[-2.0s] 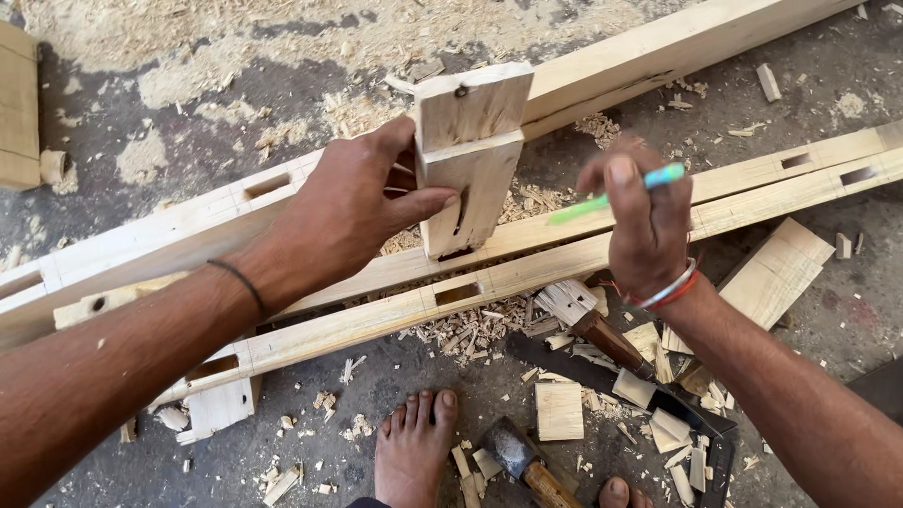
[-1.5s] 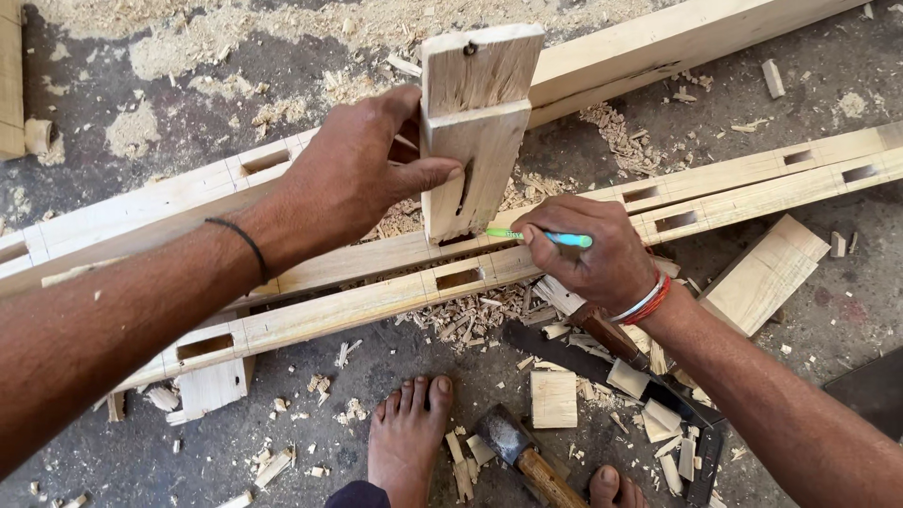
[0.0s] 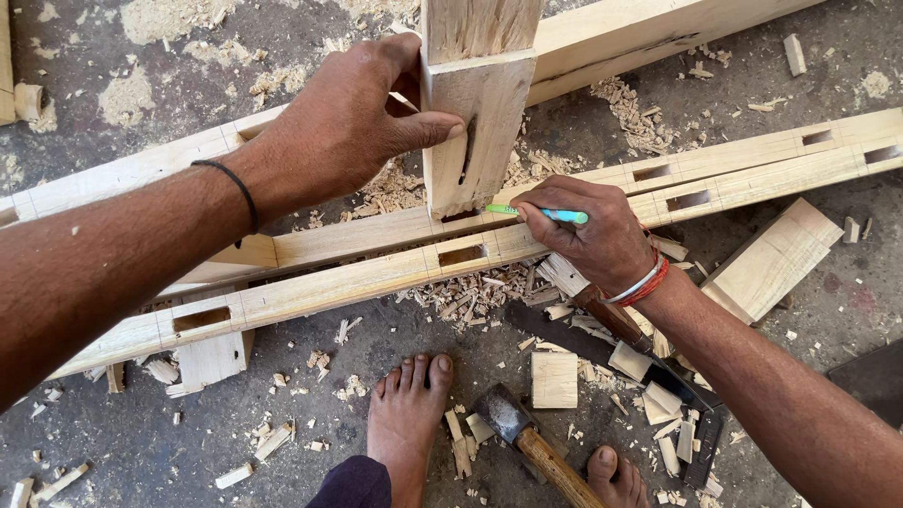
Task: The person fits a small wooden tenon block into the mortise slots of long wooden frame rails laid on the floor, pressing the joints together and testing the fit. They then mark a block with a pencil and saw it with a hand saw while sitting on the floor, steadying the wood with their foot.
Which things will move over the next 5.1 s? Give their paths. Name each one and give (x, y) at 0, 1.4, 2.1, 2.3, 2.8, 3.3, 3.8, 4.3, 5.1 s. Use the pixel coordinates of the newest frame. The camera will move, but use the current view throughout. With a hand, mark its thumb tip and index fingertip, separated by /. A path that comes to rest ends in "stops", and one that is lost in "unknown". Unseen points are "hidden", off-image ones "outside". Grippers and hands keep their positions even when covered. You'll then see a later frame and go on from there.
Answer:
short wooden tenon block with dark knot: (474, 102) (477, 99) (487, 95) (487, 96) (487, 95) (485, 95) (481, 95) (469, 89) (450, 75)
green and blue pencil: (535, 213) (533, 208) (492, 223) (491, 224) (493, 222) (493, 221) (490, 221) (611, 162) (554, 431)
hammer with wooden handle: (539, 452) (539, 452) (539, 452) (539, 452) (539, 452) (539, 452) (539, 452) (539, 452) (567, 477)
left hand: (447, 124)/(424, 94) (445, 121)/(430, 91) (420, 412)/(439, 353) (424, 413)/(440, 356) (422, 413)/(438, 357) (420, 415)/(440, 354) (422, 409)/(440, 353) (415, 418)/(434, 360) (431, 376)/(428, 335)
right hand: (521, 211)/(518, 205) (524, 201)/(522, 203) (484, 224)/(475, 210) (483, 226)/(473, 210) (481, 225)/(473, 209) (482, 225)/(473, 207) (481, 222)/(474, 207) (636, 128)/(588, 159) (528, 449)/(560, 469)

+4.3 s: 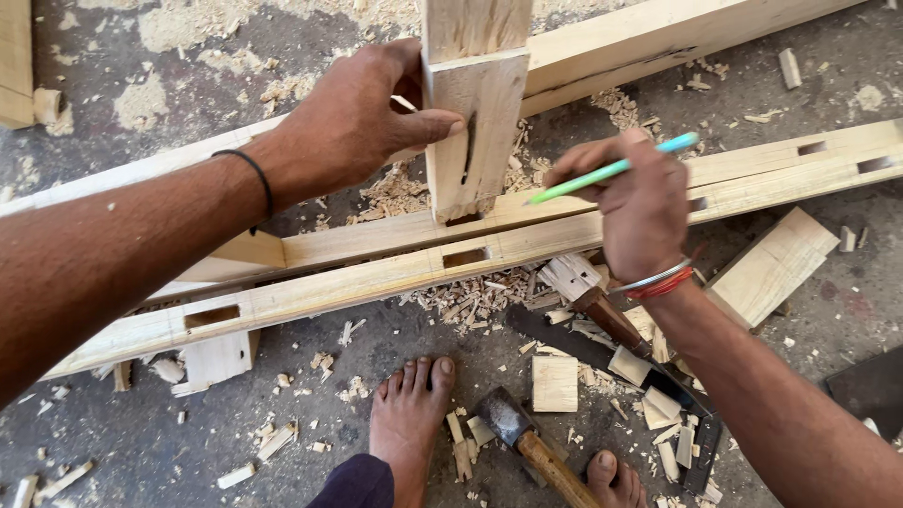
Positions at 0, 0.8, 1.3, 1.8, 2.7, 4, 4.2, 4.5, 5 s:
short wooden tenon block with dark knot: (473, 99) (454, 85) (552, 213) (579, 375) outside (556, 397) (565, 393) (554, 370) (557, 356)
green and blue pencil: (611, 169) (555, 437) (703, 411) outside outside (680, 446) (729, 410) (769, 430) hidden
hammer with wooden handle: (536, 452) (566, 478) (726, 479) outside outside stops
left hand: (416, 422)/(435, 364) (432, 380)/(430, 340) (511, 264)/(516, 230) (543, 399)/(541, 349) outside (566, 366)/(562, 357) (598, 351)/(637, 345) (596, 311)/(594, 304) (599, 298)/(594, 284)
right hand: (635, 136)/(588, 167) (529, 453)/(560, 474) (676, 434)/(666, 442) (861, 406)/(843, 398) outside (648, 396)/(630, 367) (694, 388)/(690, 380) (744, 418)/(761, 411) (739, 409)/(741, 392)

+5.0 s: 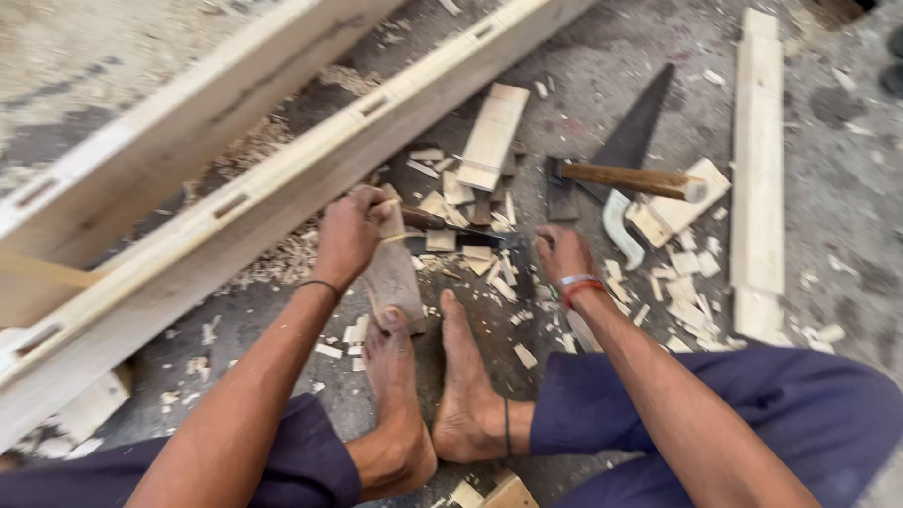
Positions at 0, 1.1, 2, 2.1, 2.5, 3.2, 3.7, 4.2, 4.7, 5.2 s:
short wooden tenon block with dark knot: (392, 265) (463, 257) (486, 250) (480, 247) (475, 250) (487, 257) (483, 255) (487, 257) (498, 258) (499, 257)
hand saw with white handle: (625, 151) (748, 212) (590, 297) (589, 302) (558, 295) (566, 300) (554, 298) (557, 305) (568, 293) (561, 281)
left hand: (391, 206)/(386, 199) (475, 197)/(474, 193) (493, 181)/(490, 182) (489, 182)/(483, 189) (484, 180)/(472, 189) (498, 185)/(484, 195) (492, 186)/(481, 194) (494, 184)/(482, 190) (496, 188)/(493, 187) (509, 187)/(496, 192)
right hand: (538, 232)/(537, 222) (721, 207)/(746, 210) (583, 391)/(583, 381) (577, 401)/(581, 379) (565, 392)/(574, 363) (572, 407)/(566, 391) (567, 378)/(563, 370) (574, 399)/(570, 390) (566, 362)/(564, 357) (564, 369)/(548, 353)

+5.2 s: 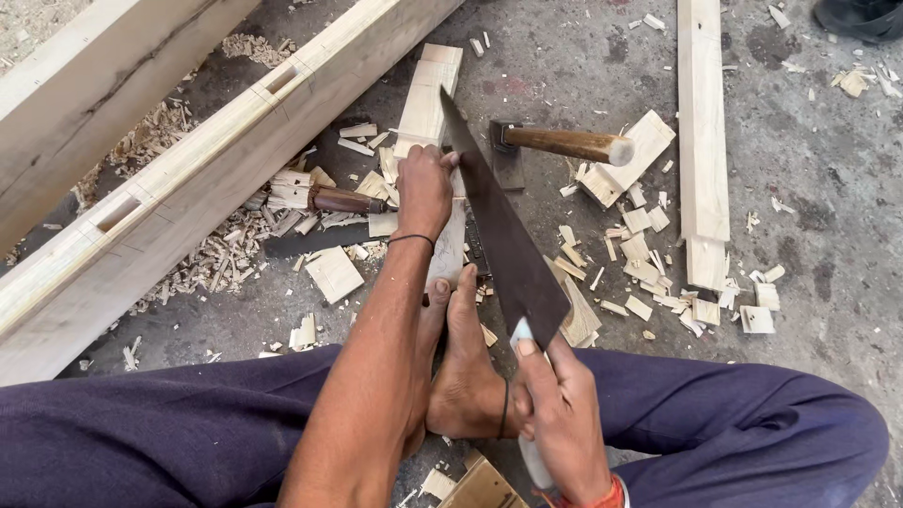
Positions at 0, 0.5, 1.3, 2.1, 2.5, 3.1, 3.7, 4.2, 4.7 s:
short wooden tenon block with dark knot: (451, 233) (471, 243) (442, 237) (461, 238) (446, 232) stops
hand saw with white handle: (511, 257) (529, 247) (472, 200) (552, 299) (517, 298) (545, 341) (518, 295) (527, 310) (539, 330)
left hand: (454, 157)/(440, 164) (447, 163)/(446, 161) (432, 160)/(427, 165) stops
right hand: (521, 349)/(505, 333) (529, 333)/(517, 328) (492, 284)/(481, 298) (554, 382)/(541, 368) (558, 373)/(542, 388) (570, 394)/(551, 404) (546, 377)/(538, 370) (549, 371)/(538, 391) (568, 388)/(548, 400)

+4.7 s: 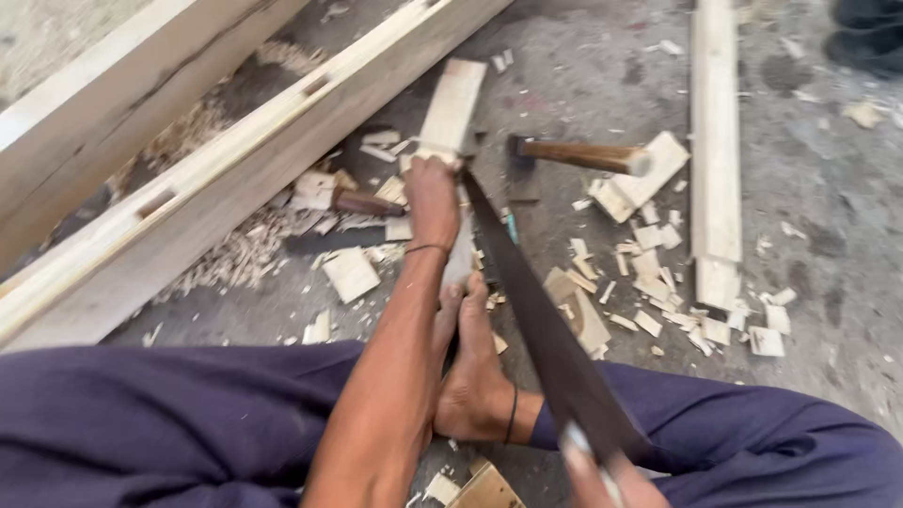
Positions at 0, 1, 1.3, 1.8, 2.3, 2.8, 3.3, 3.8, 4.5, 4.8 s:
short wooden tenon block with dark knot: (463, 240) (461, 240) (465, 240) (465, 239) (464, 241) (465, 240) (464, 242) (484, 249) (475, 242) (466, 247)
hand saw with white handle: (550, 339) (554, 358) (563, 322) (565, 328) (574, 337) (574, 338) (578, 340) (566, 313) (594, 323) (506, 224)
right hand: (577, 397)/(556, 409) (579, 415)/(561, 415) (604, 399)/(586, 381) (602, 401)/(581, 402) (611, 417)/(589, 422) (614, 415)/(590, 416) (620, 429)/(598, 426) (599, 413)/(582, 395) (640, 433)/(629, 391) (563, 348)/(552, 335)

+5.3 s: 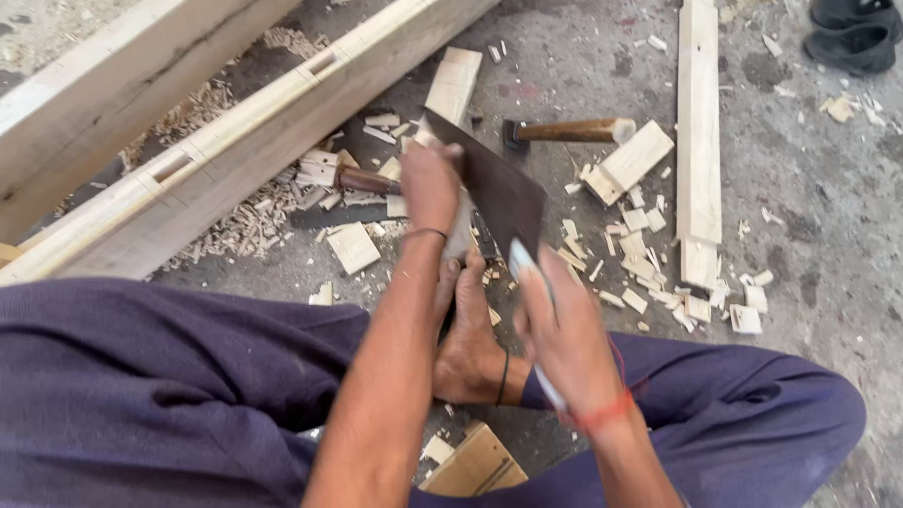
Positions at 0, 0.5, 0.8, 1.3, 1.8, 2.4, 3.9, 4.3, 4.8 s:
hand saw with white handle: (501, 198) (496, 195) (561, 283) (569, 278) (556, 266) (527, 234) (541, 274) (514, 276) (514, 280)
left hand: (455, 147)/(443, 154) (452, 150)/(444, 155) (454, 150)/(444, 151) (459, 149)/(444, 155) (460, 149)/(448, 155) (454, 142)/(443, 155) (436, 148)/(434, 152) (436, 146)/(434, 158) (444, 146)/(440, 156)
right hand: (541, 301)/(535, 296) (528, 289)/(528, 268) (607, 387)/(598, 337) (609, 377)/(599, 333) (588, 351)/(578, 335) (565, 338)/(556, 313) (548, 382)/(552, 348) (526, 372)/(534, 337) (525, 384)/(526, 348)

